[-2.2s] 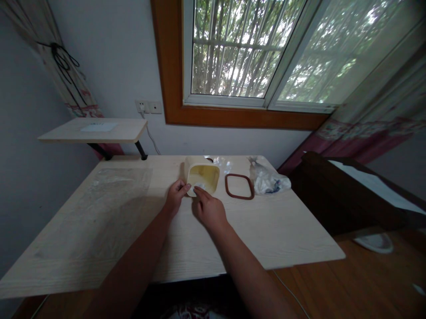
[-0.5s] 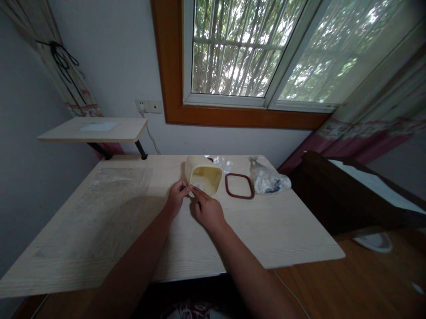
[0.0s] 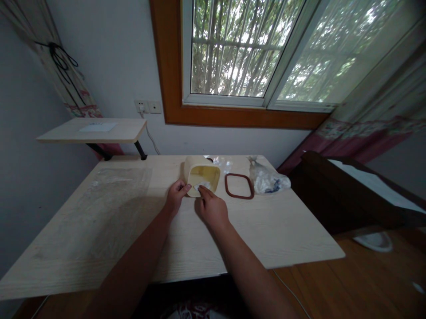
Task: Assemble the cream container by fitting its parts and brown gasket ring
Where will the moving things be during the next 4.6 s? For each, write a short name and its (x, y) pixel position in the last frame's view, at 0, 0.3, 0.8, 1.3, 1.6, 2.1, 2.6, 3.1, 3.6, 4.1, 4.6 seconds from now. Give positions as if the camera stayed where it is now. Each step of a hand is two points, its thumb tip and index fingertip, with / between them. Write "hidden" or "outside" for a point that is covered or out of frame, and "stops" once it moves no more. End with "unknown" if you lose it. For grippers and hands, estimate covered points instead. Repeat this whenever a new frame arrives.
crumpled white tissue: (204, 186) (196, 187) (205, 186) (198, 187) (203, 186) (195, 187) (204, 186) (196, 187) (194, 188) (193, 188) (199, 187)
right hand: (203, 201)/(198, 187) (198, 204)/(191, 188) (205, 199)/(201, 188) (201, 201)/(195, 189) (204, 199)/(198, 188) (199, 204)/(190, 191) (206, 198)/(199, 188) (199, 203)/(191, 189) (199, 205)/(189, 190) (200, 204)/(191, 191) (202, 202)/(195, 189)

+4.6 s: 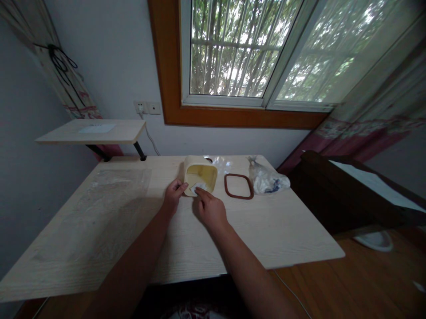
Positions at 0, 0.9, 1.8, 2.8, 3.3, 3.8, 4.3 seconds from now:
crumpled white tissue: (198, 188) (198, 187) (196, 188) (202, 183) (201, 184) (195, 184) (205, 181)
left hand: (187, 184)/(181, 190) (185, 183)/(180, 190) (191, 184)/(186, 192) (177, 180)/(172, 180) (179, 179)/(175, 187) (185, 182)/(181, 190) (186, 182)/(184, 192)
right hand: (201, 202)/(194, 190) (202, 201)/(195, 190) (199, 200)/(194, 189) (202, 197)/(196, 192) (201, 198)/(196, 191) (191, 203)/(190, 187) (200, 198)/(200, 184)

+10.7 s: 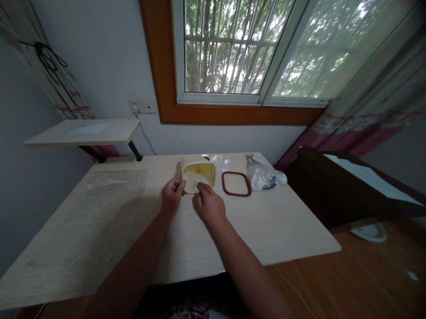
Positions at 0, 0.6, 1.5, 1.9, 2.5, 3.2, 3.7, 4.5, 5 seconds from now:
crumpled white tissue: (201, 183) (203, 181) (203, 182) (190, 185) (197, 183) (200, 182) (188, 183) (188, 179) hidden
right hand: (200, 197)/(197, 185) (201, 197)/(199, 184) (201, 198)/(198, 184) (195, 202)/(189, 187) (200, 199)/(193, 187) (204, 191)/(199, 189) (194, 186)/(194, 186) (189, 182)/(191, 181) (194, 180)/(196, 181)

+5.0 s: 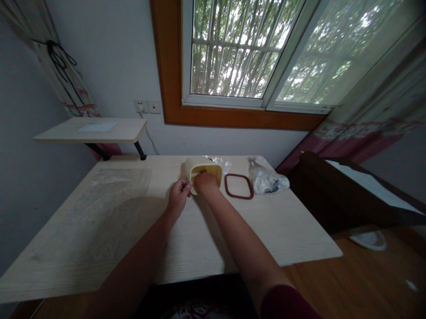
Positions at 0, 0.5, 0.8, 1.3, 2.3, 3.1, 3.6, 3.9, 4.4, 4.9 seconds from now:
crumpled white tissue: hidden hidden hidden hidden (209, 183) (208, 183) (194, 185) (197, 185) (208, 183) (195, 185)
right hand: (198, 181)/(200, 182) (197, 181)/(199, 181) (193, 181)/(193, 180) (191, 185)/(190, 184) (210, 199)/(206, 185) (207, 200)/(205, 185) (198, 204)/(194, 188) (201, 202)/(196, 187) (208, 199)/(205, 185) (199, 204)/(193, 188)

